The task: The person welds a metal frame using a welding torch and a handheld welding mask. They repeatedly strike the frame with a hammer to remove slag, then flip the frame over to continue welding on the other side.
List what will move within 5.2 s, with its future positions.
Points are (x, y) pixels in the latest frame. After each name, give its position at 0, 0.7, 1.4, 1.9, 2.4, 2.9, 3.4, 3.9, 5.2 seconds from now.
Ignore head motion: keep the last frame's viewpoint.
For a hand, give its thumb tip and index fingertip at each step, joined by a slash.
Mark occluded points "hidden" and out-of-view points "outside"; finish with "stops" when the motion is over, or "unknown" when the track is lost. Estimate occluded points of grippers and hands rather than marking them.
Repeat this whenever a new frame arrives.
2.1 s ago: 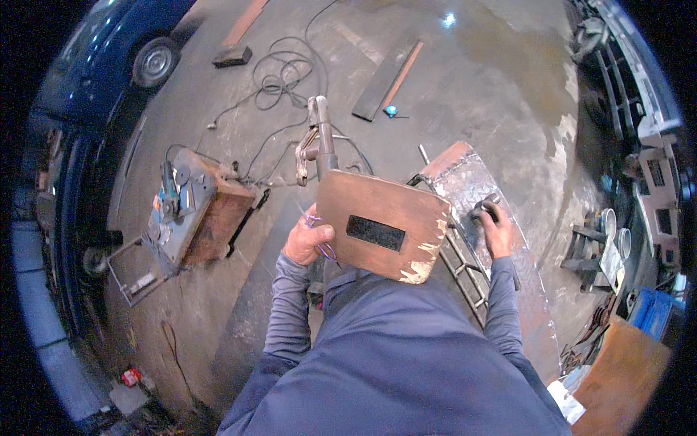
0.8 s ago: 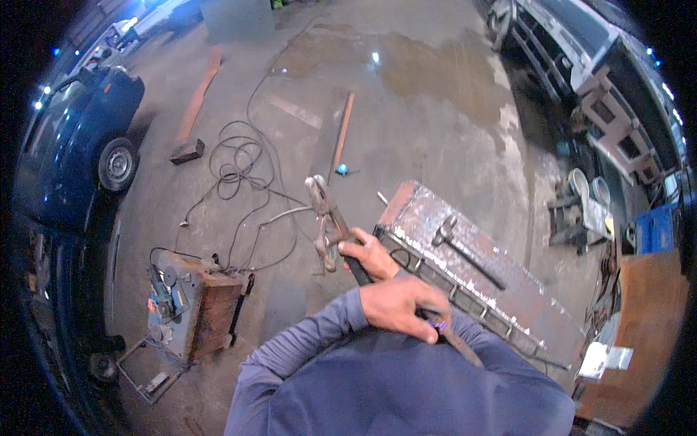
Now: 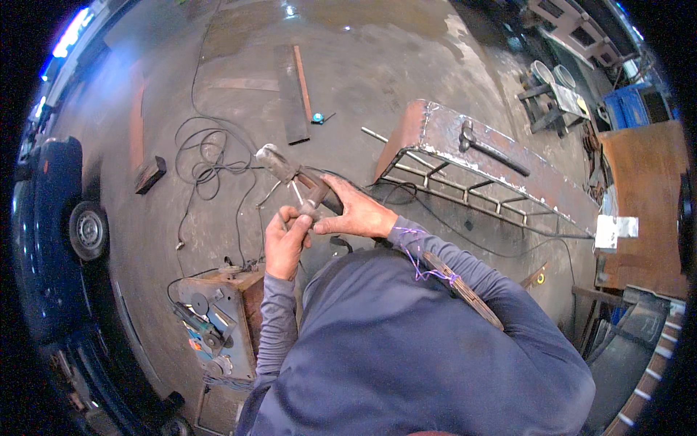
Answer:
wooden handheld welding mask: (462, 290) (462, 290) (462, 290) (462, 290) (462, 290) (462, 290) (425, 315) (438, 322) (304, 194)
welding torch (electrode holder with cable): (303, 183) (336, 189) (302, 207) (294, 218) (288, 215) (298, 211) (324, 216) (356, 226) (383, 226)
thin welding rod: (297, 194) (272, 217) (210, 224) (213, 213) (210, 215) (220, 200) (265, 209) (302, 211) (349, 174)
left hand: (306, 218)/(305, 221) (296, 241)/(299, 233) (221, 226)/(223, 220) (214, 210)/(215, 207) (221, 210)/(221, 206) (238, 217)/(241, 214) (396, 297)/(424, 278) (429, 310)/(438, 297) (239, 187)/(226, 156)
right hand: (321, 229)/(327, 177) (339, 228)/(354, 183) (320, 239)/(324, 193) (315, 247)/(308, 196) (316, 247)/(306, 200) (316, 246)/(320, 196) (338, 246)/(346, 216) (367, 261)/(371, 246) (388, 247)/(398, 229)

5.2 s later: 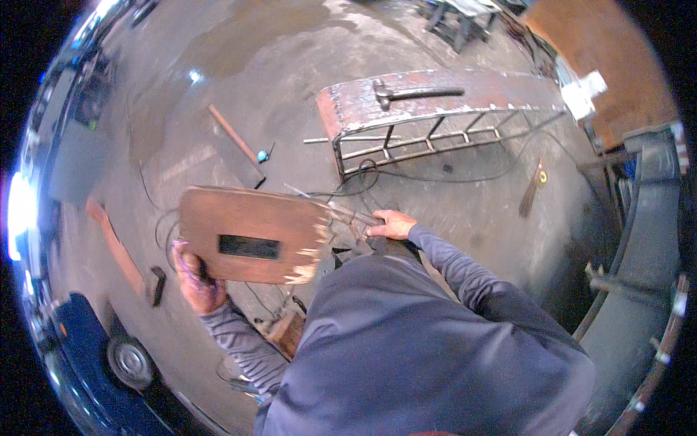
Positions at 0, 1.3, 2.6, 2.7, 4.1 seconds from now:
wooden handheld welding mask: (253, 237) (288, 202) (300, 194) (300, 194) (326, 172)
welding torch (electrode holder with cable): (354, 219) (461, 160) (455, 155) stops
thin welding rod: (298, 192) (395, 144) (395, 136) stops
left hand: (202, 261)/(180, 242) (325, 243)/(322, 238) (341, 226)/(329, 225) (337, 229)/(327, 227) (353, 206)/(330, 203)
right hand: (367, 235)/(371, 213) (474, 165)/(463, 148) (472, 162)/(461, 147) stops

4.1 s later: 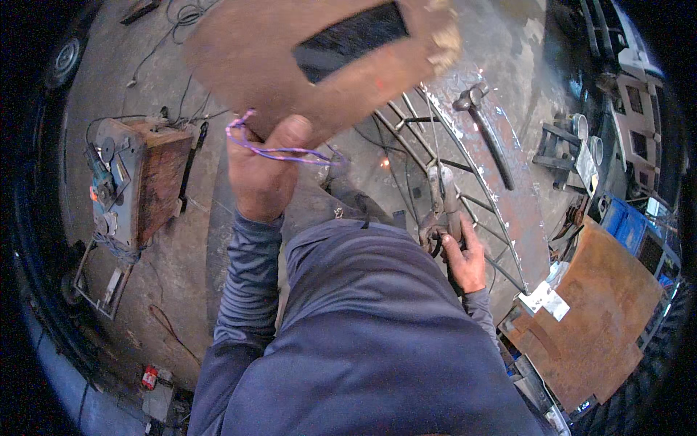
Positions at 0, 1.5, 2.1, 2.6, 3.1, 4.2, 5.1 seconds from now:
wooden handheld welding mask: (332, 54) (404, 94) (278, 51) (344, 70) (404, 96) (347, 73) (317, 64)
thin welding rod: (435, 133) hidden (418, 126) (421, 145) hidden (421, 147) (418, 130)
left hand: (307, 129)/(295, 94) (356, 166)/(343, 112) (259, 113)/(245, 86) (310, 146)/(296, 106) (354, 173)/(345, 118) (312, 143)/(303, 109) (295, 133)/(283, 100)

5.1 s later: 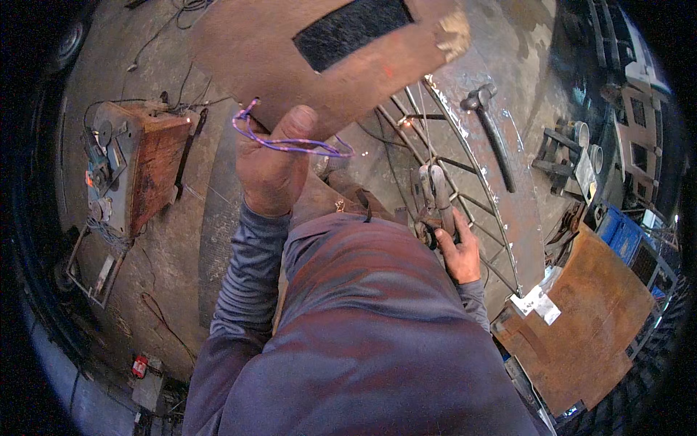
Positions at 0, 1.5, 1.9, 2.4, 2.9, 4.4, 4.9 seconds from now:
wooden handheld welding mask: (332, 49) (356, 52) (307, 43) (397, 74) (391, 66) (410, 84) (256, 71)
welding torch (electrode holder with cable): (438, 205) (437, 200) (437, 199) (437, 197) (438, 198) (437, 197) (430, 170)
thin welding rod: (425, 125) (426, 132) (423, 113) hidden hidden hidden (423, 96)
left hand: (305, 118)/(293, 84) (323, 128)/(309, 87) (282, 100)/(272, 70) (347, 144)/(333, 94) (344, 142)/(330, 97) (360, 154)/(347, 101) (236, 126)/(260, 117)
right hand: (441, 231)/(453, 208) (440, 227)/(453, 203) (441, 226)/(452, 204) (440, 224)/(451, 203) (438, 227)/(450, 204) (440, 223)/(451, 201) (430, 201)/(442, 172)

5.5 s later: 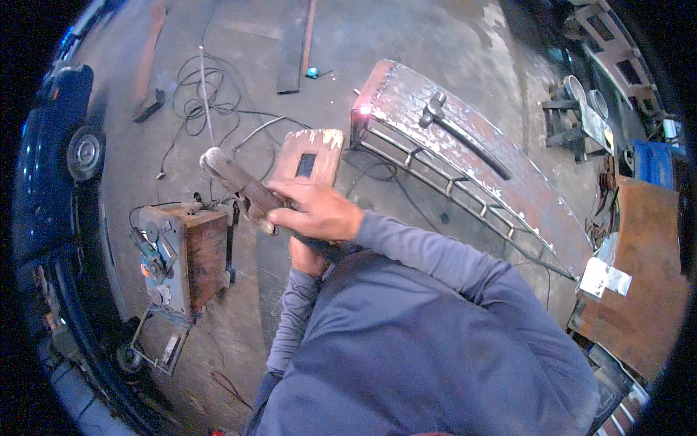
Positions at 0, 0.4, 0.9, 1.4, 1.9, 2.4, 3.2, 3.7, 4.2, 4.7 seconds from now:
wooden handheld welding mask: (308, 163) (265, 189) (246, 160) (240, 133) (246, 133) (270, 153) (266, 168) (266, 166) (262, 165) (253, 150)
welding torch (electrode holder with cable): (256, 196) (237, 231) (221, 197) (214, 165) (216, 162) (250, 190) (255, 204) (253, 203) (250, 204) (237, 188)
ball-peen hammer: (463, 138) (458, 133) (443, 117) (369, 104) (402, 73) (395, 59) (321, 37) (337, 55) (342, 60) (444, 90)
thin welding rod: (206, 98) (173, 165) (167, 143) (170, 110) (177, 107) (185, 146) (190, 173) (191, 171) (184, 171) (174, 149)
left hand: (322, 228)/(316, 211) (264, 228)/(271, 227) (246, 196)/(252, 192) (237, 167)/(242, 160) (240, 164)/(244, 159) (275, 187)/(278, 179) (278, 201)/(277, 190) (275, 199)/(277, 190) (271, 198)/(273, 189) (260, 182)/(262, 175)
right hand: (288, 208)/(286, 176) (456, 139)/(468, 120) (446, 134)/(453, 116) (384, 122)/(389, 106) (409, 89)/(415, 82) (411, 69)/(408, 62) (344, 41)/(336, 40) (355, 53)/(351, 56) (360, 62)/(355, 64) (446, 99)/(445, 97)

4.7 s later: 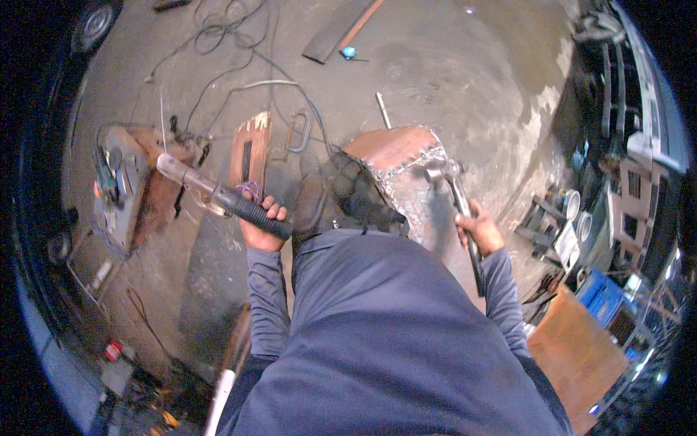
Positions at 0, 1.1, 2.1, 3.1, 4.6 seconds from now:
wooden handheld welding mask: (249, 158) (258, 109) (44, 153) (78, 119) outside
welding torch (electrode holder with cable): (218, 196) (207, 131) (29, 245) (43, 188) hidden
ball-peen hammer: (463, 209) (446, 243) (430, 219) (364, 207) (320, 245)
thin welding rod: (162, 121) (199, 25) hidden hidden hidden
left hand: (243, 198)/(248, 195) (229, 145)/(236, 145) (42, 219)/(49, 223) (66, 176)/(73, 179) (104, 25)/(105, 36)
right hand: (459, 217)/(458, 206) (443, 253)/(455, 252) (434, 265)/(449, 258) (370, 266)/(377, 239) (314, 255)/(316, 255)

